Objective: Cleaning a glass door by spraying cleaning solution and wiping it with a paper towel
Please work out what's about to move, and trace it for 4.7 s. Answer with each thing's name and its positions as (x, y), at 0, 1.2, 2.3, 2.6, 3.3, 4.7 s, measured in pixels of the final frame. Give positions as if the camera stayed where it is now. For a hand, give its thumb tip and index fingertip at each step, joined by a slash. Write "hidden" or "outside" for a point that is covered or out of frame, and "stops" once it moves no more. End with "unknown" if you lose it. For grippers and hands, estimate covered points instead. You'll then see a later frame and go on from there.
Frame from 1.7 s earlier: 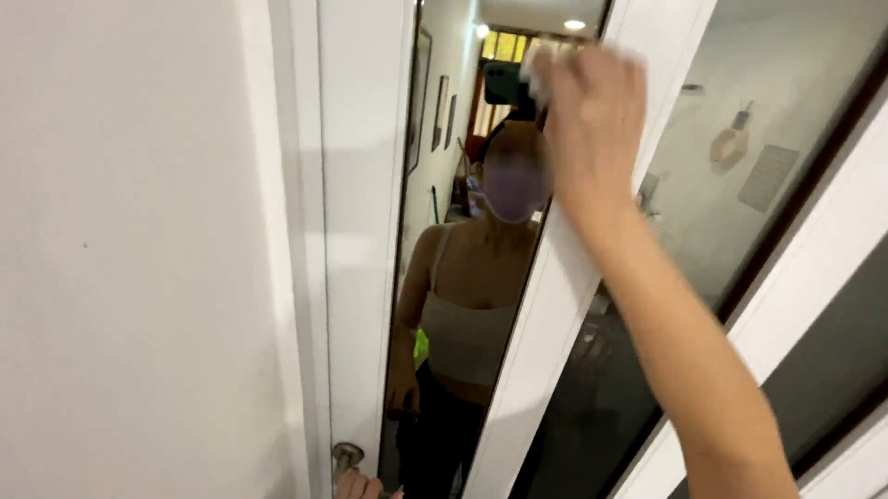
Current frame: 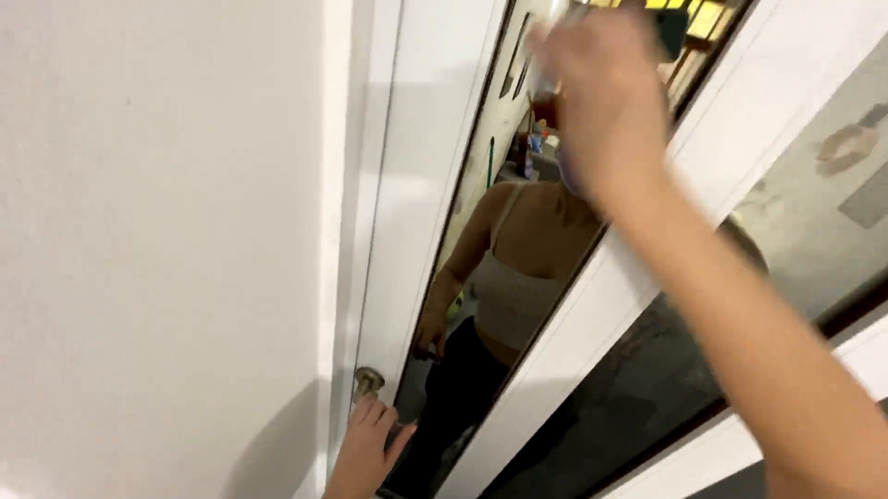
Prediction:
crumpled white paper towel: (547, 50) (501, 114) (454, 239) (473, 195) (546, 28) (476, 218)
right hand: (600, 45)/(598, 55) (521, 119)/(498, 109) (474, 248)/(447, 232) (499, 140)/(474, 143) (551, 16)/(546, 3) (482, 229)/(462, 228)

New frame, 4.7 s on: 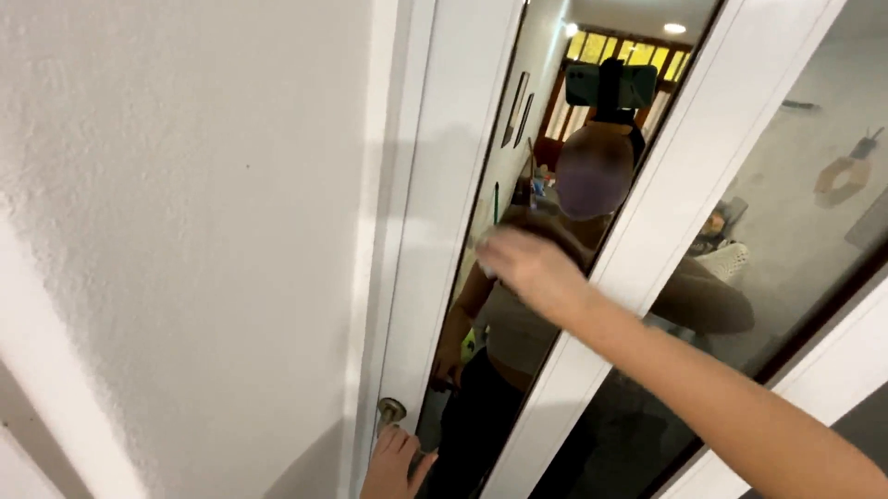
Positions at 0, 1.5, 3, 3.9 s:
crumpled white paper towel: (486, 252) (451, 315) (475, 431) outside
left hand: (433, 451)/(420, 455) (434, 450)/(420, 452) (431, 459)/(413, 460) (445, 444)/(428, 432)
right hand: (492, 261)/(474, 261) (478, 332)/(448, 321) (485, 442)/(476, 418) outside

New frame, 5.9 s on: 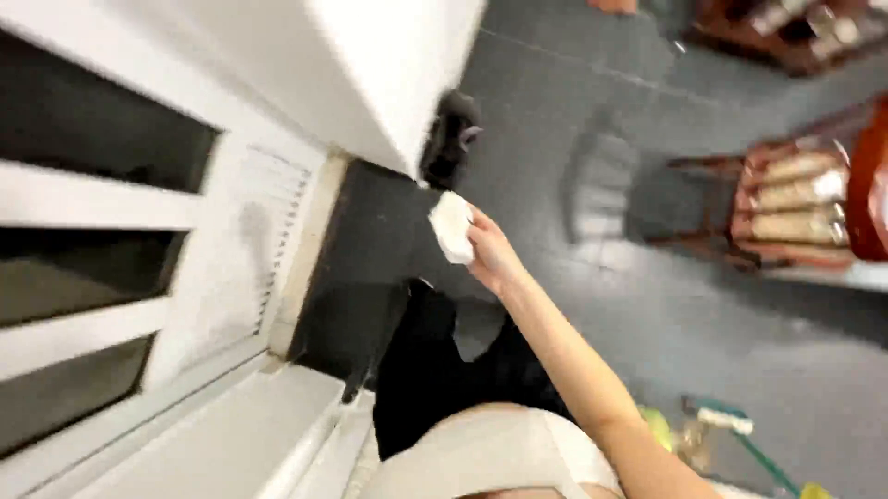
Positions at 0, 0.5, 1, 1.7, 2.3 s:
crumpled white paper towel: (452, 227) (684, 261) (786, 228) outside outside
right hand: (451, 230)/(447, 206) (684, 264)/(694, 240) (768, 234)/(802, 216) outside outside

